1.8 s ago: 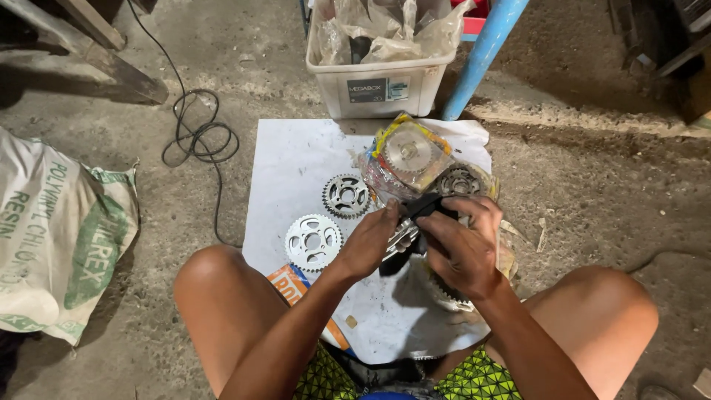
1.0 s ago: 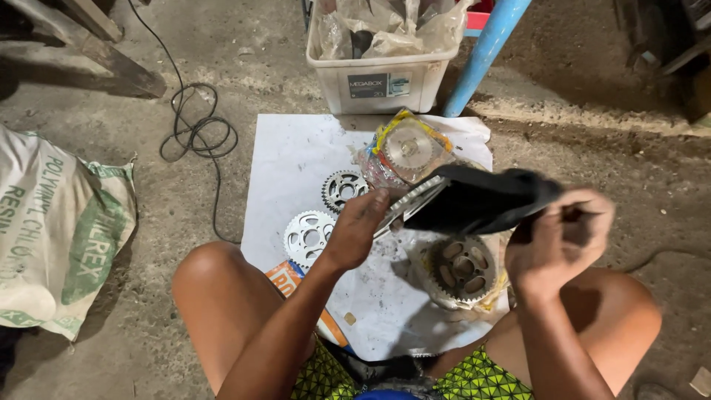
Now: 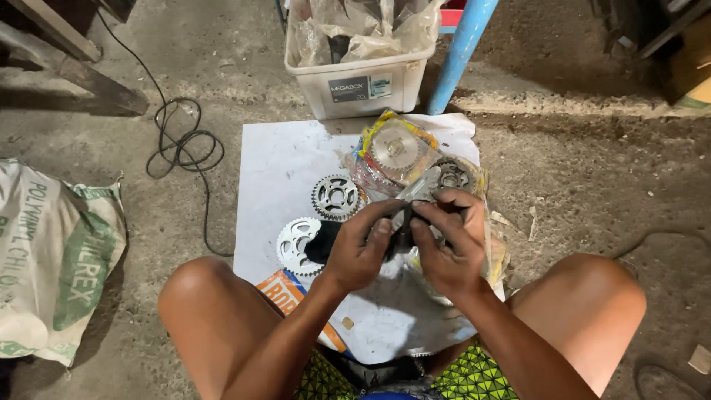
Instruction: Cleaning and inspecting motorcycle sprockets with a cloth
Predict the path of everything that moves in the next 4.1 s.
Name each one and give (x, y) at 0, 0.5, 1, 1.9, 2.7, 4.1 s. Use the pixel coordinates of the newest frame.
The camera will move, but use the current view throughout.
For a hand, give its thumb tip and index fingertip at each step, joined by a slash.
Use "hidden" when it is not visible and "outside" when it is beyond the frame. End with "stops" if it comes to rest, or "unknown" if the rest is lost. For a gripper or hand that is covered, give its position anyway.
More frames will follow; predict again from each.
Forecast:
large silver sprocket: (411, 200) (393, 194) (384, 190) (391, 191) (384, 220) (360, 207)
black cloth: (383, 231) (407, 239) (410, 228) (426, 234) (392, 252) (395, 271)
left hand: (381, 220)/(403, 204) (384, 226)/(402, 198) (419, 244)/(399, 193) (423, 250)/(412, 201) (366, 183)/(371, 183) (365, 188)/(356, 184)
right hand: (415, 216)/(416, 205) (408, 216)/(413, 208) (417, 218)/(413, 210) (431, 206)/(430, 195) (403, 238)/(387, 230) (396, 236)/(395, 225)

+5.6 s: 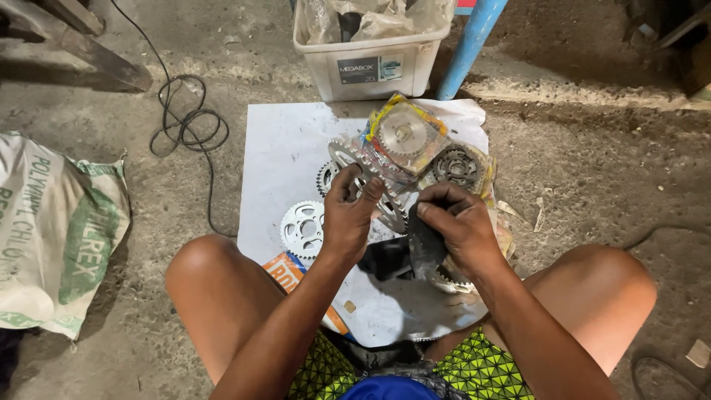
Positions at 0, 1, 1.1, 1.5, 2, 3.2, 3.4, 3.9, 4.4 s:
black cloth: (409, 247) (403, 245) (403, 238) (402, 241) (406, 244) (407, 251) (414, 255) (432, 231) (412, 255)
left hand: (377, 176)/(364, 174) (379, 180)/(366, 175) (378, 179)/(364, 172) (374, 177)/(361, 171) (379, 178)/(369, 172) (389, 184)/(372, 179) (389, 184)/(374, 179) (396, 188)/(380, 182) (395, 190)/(378, 184)
right hand: (415, 210)/(418, 200) (403, 212)/(408, 206) (399, 212)/(405, 206) (402, 211)/(400, 204) (414, 210)/(411, 205) (414, 210)/(413, 205) (423, 204)/(419, 199) (416, 207)/(412, 205) (416, 204)/(411, 202)

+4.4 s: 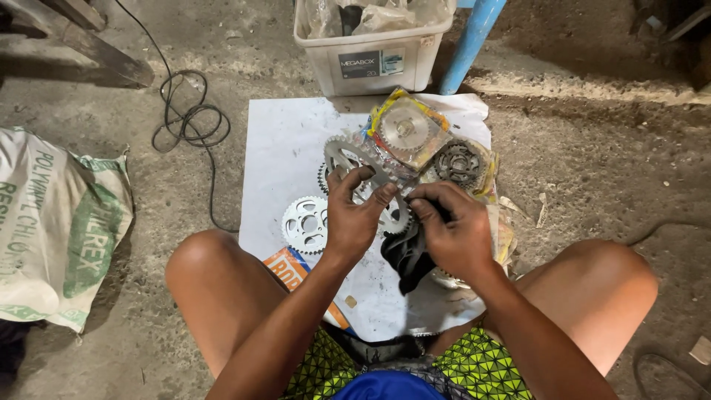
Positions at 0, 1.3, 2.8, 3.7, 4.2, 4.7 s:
large silver sprocket: (368, 186) (382, 196) (393, 200) (394, 201) (387, 199) (387, 201)
black cloth: (411, 249) (415, 251) (439, 239) (438, 222) (422, 253) (428, 241)
left hand: (395, 184)/(377, 178) (398, 185)/(390, 181) (413, 204)/(405, 193) (415, 209)/(409, 196) (417, 213)/(406, 198) (412, 205)/(403, 195)
right hand: (415, 198)/(410, 196) (428, 191)/(424, 189) (427, 197)/(425, 196) (444, 189)/(441, 190) (432, 200)/(426, 204) (426, 194)/(421, 197)

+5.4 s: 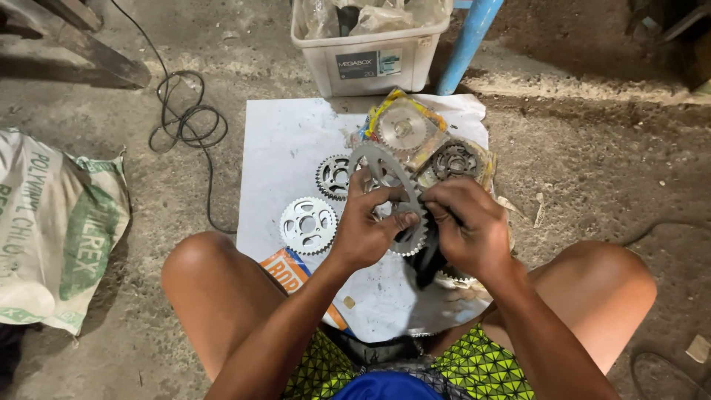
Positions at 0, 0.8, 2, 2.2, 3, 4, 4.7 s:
large silver sprocket: (388, 199) (393, 198) (396, 195) (400, 193) (403, 197) (402, 197) (397, 204)
black cloth: (429, 253) (411, 262) (410, 260) (419, 249) (412, 258) (430, 249) (429, 265)
left hand: (419, 216)/(409, 200) (423, 221)/(412, 203) (424, 216)/(397, 189) (427, 213)/(385, 170) (424, 217)/(393, 157) (417, 215)/(397, 163) (419, 230)/(398, 171)
right hand: (429, 197)/(424, 198) (433, 205)/(426, 196) (432, 200)/(422, 190) (432, 202)/(424, 191) (424, 225)/(425, 216) (435, 216)/(431, 210) (443, 227)/(434, 228)

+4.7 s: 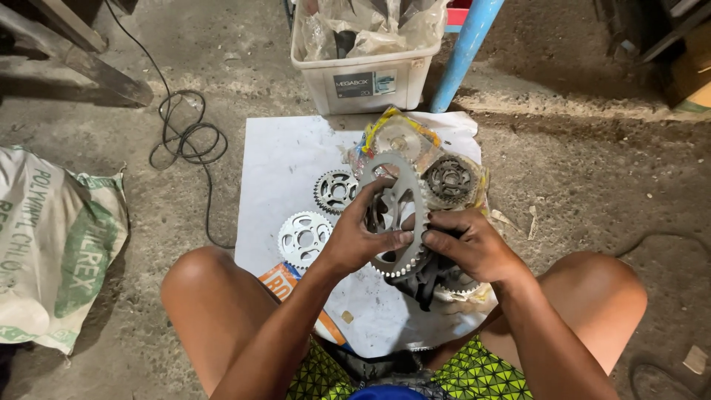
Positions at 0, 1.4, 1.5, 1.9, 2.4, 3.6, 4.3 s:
large silver sprocket: (393, 213) (388, 212) (388, 210) (377, 206) (379, 207) (383, 217) (380, 216)
left hand: (415, 238)/(394, 181) (413, 229)/(394, 179) (413, 228)/(393, 177) (401, 218)/(376, 177) (404, 223)/(381, 179) (393, 204)/(389, 192) (391, 202)/(384, 190)
right hand: (438, 235)/(430, 236) (425, 229)/(430, 215) (426, 229)/(432, 215) (416, 221)/(420, 214) (422, 225)/(422, 215) (401, 255)/(410, 253) (422, 250)/(412, 225)

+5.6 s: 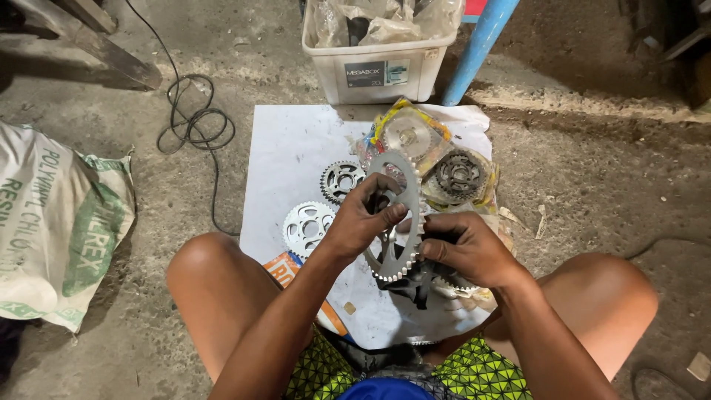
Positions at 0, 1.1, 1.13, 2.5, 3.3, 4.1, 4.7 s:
black cloth: (416, 278) (429, 270) (429, 270) (412, 273) (416, 265) (411, 279) (417, 280)
right hand: (416, 247)/(414, 247) (421, 244)/(427, 221) (420, 246)/(424, 226) (421, 240)/(412, 235) (423, 230)/(425, 229) (416, 241)/(420, 242) (408, 262)/(397, 268)

